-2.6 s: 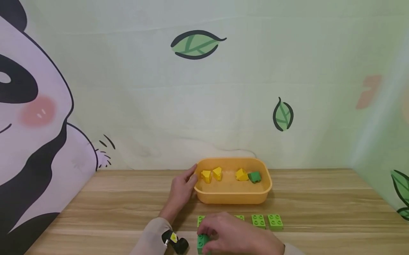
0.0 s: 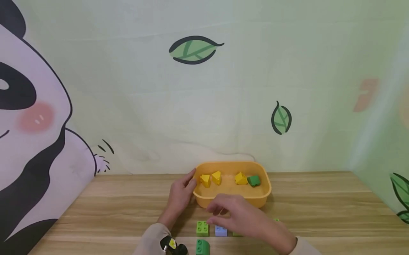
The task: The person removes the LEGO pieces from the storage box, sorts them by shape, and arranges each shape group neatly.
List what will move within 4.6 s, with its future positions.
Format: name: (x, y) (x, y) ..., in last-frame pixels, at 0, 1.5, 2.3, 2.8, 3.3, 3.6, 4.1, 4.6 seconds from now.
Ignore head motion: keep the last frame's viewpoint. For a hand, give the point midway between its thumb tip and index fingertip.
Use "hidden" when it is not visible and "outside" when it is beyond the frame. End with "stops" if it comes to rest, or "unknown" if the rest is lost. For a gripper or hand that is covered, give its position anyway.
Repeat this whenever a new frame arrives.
yellow sloped LEGO brick: (217, 178) (217, 178) (216, 179) (217, 179) (217, 180) (218, 181) (219, 182) (223, 184)
right hand: (204, 210) (214, 171) (212, 173) (212, 173) (214, 176) stops

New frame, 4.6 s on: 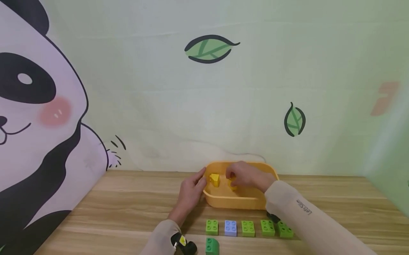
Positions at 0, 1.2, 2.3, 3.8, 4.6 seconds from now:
yellow sloped LEGO brick: (232, 184) (233, 184) (232, 184) (232, 183) (234, 197)
right hand: (225, 178) (225, 176) (227, 180) (228, 179) (229, 191)

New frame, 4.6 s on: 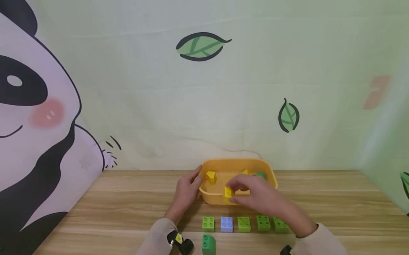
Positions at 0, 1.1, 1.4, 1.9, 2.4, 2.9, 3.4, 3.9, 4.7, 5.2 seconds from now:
yellow sloped LEGO brick: (229, 195) (232, 220) (231, 225) (230, 232) (228, 239) (229, 242) stops
right hand: (224, 189) (226, 212) (224, 217) (223, 224) (223, 230) (222, 232) (222, 234) (222, 234) (220, 235) (221, 227)

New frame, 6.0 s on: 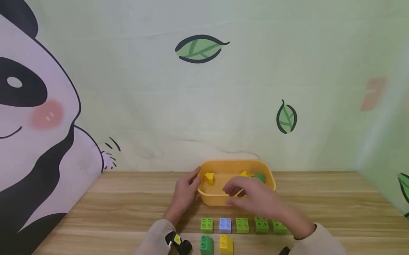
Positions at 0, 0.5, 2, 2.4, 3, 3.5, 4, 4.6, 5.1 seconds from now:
right hand: (221, 193) (224, 178) (208, 173) (205, 174) (206, 175) (206, 177) (207, 177) (209, 177) (209, 173)

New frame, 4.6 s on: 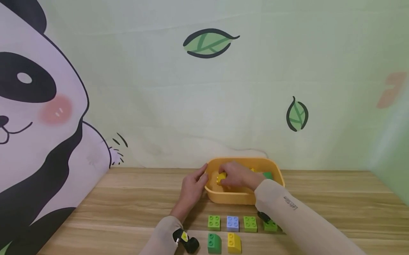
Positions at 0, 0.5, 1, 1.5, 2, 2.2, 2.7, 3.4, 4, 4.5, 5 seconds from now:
yellow sloped LEGO brick: (221, 178) (221, 173) (228, 173) (235, 178) (242, 188) (246, 190) (252, 197) (255, 216) (254, 224) (257, 239) (255, 242)
right hand: (216, 175) (216, 170) (222, 170) (229, 175) (235, 183) (239, 187) (246, 192) (249, 210) (249, 218) (251, 231) (248, 234)

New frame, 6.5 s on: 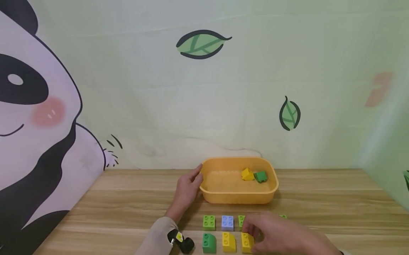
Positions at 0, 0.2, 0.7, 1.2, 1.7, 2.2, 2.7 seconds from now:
right hand: (241, 234) (241, 234) (240, 234) (240, 228) (241, 200) (249, 174) (246, 167)

